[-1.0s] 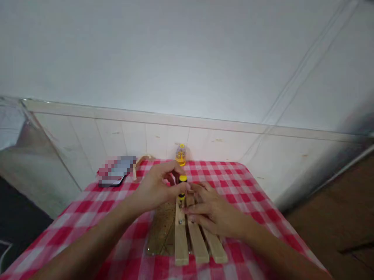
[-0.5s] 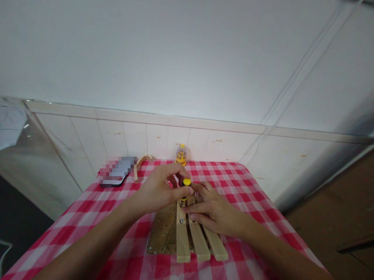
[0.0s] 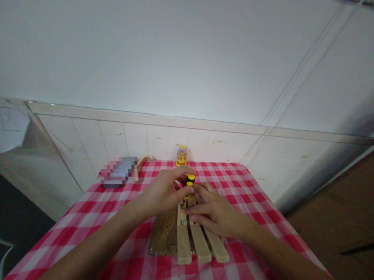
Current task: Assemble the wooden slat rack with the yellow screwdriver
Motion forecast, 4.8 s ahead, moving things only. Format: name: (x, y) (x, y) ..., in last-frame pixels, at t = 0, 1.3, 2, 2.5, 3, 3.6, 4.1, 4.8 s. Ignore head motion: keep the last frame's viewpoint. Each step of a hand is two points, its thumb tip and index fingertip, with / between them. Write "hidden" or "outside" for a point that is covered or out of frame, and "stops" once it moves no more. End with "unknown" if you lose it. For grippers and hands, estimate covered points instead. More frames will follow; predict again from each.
yellow and black screwdriver: (189, 185) (192, 201) (191, 201) (191, 203) (186, 183) (186, 185) (186, 186) (189, 189)
left hand: (191, 188)/(196, 177) (194, 207)/(201, 197) (193, 203)/(208, 195) (195, 206)/(213, 198) (189, 185)/(197, 175) (190, 186)/(190, 186) (191, 189)/(190, 189) (192, 193)/(199, 186)
right hand: (192, 217)/(181, 212) (191, 219)/(185, 215) (192, 218)/(187, 216) (191, 219)/(188, 218) (192, 218)/(183, 212) stops

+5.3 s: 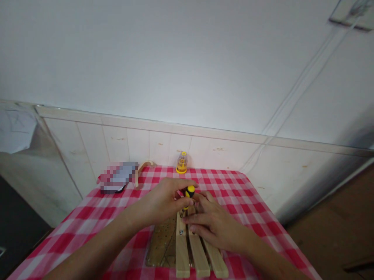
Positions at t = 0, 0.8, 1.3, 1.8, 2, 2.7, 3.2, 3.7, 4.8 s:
yellow and black screwdriver: (188, 195) (178, 210) (179, 212) (182, 212) (179, 210) (183, 214) (184, 215) (182, 215) (181, 196)
left hand: (190, 198)/(195, 199) (177, 214)/(176, 197) (178, 218)/(179, 201) (181, 217)/(183, 201) (179, 214)/(181, 198) (179, 215)/(189, 199) (183, 220)/(192, 206) (178, 217)/(190, 202) (181, 203)/(178, 182)

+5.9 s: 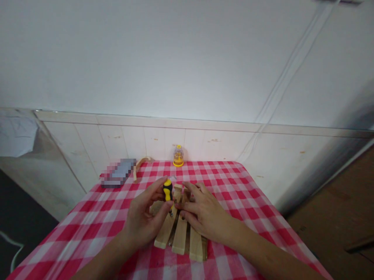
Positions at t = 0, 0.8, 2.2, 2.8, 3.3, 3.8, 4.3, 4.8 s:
yellow and black screwdriver: (168, 192) (173, 195) (174, 185) (174, 185) (169, 191) (172, 196) (174, 195) (163, 182)
left hand: (167, 199)/(165, 178) (173, 203)/(172, 183) (175, 191)/(172, 171) (175, 192)/(173, 170) (168, 199)/(166, 176) (172, 203)/(173, 185) (172, 203)/(174, 179) (168, 190)/(160, 168)

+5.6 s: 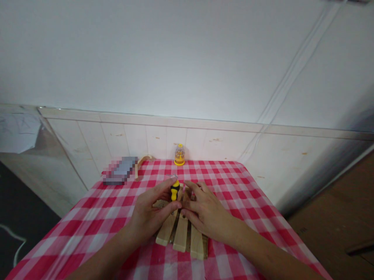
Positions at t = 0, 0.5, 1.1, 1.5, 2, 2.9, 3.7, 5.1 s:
yellow and black screwdriver: (175, 192) (176, 192) (175, 194) (174, 193) (174, 190) (175, 182) (177, 184) (173, 190)
left hand: (177, 200)/(175, 178) (175, 200)/(177, 178) (176, 202)/(176, 179) (176, 200)/(176, 179) (174, 197)/(174, 175) (174, 188)/(173, 169) (176, 191)/(177, 173) (173, 198)/(172, 177)

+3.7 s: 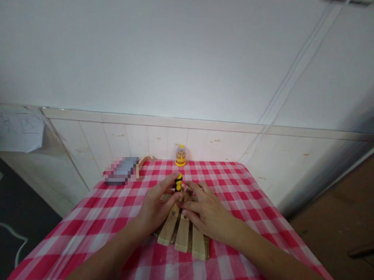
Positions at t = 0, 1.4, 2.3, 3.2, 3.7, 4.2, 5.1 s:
yellow and black screwdriver: (178, 184) (175, 191) (180, 194) (175, 183) (176, 184) (175, 183) (174, 190)
left hand: (177, 192)/(178, 174) (175, 199)/(174, 178) (177, 203)/(179, 183) (177, 189)/(172, 169) (176, 191)/(176, 172) (175, 190)/(174, 170) (175, 199)/(173, 177)

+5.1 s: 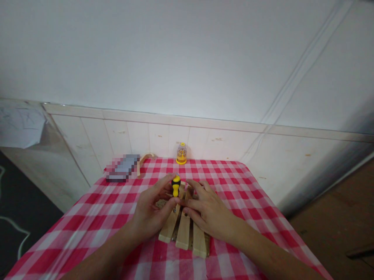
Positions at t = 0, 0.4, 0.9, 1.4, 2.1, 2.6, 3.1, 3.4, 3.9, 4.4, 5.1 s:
yellow and black screwdriver: (176, 188) (181, 191) (181, 191) (174, 181) (180, 181) (181, 184) (178, 183) (178, 184) (176, 188) (178, 190) (179, 193)
left hand: (176, 197)/(175, 175) (180, 201)/(180, 179) (177, 200)/(181, 175) (176, 189)/(175, 171) (180, 190)/(176, 168) (180, 192)/(179, 170) (177, 190)/(178, 167) (178, 191)/(179, 171) (177, 198)/(174, 176) (179, 199)/(176, 175) (182, 202)/(180, 176)

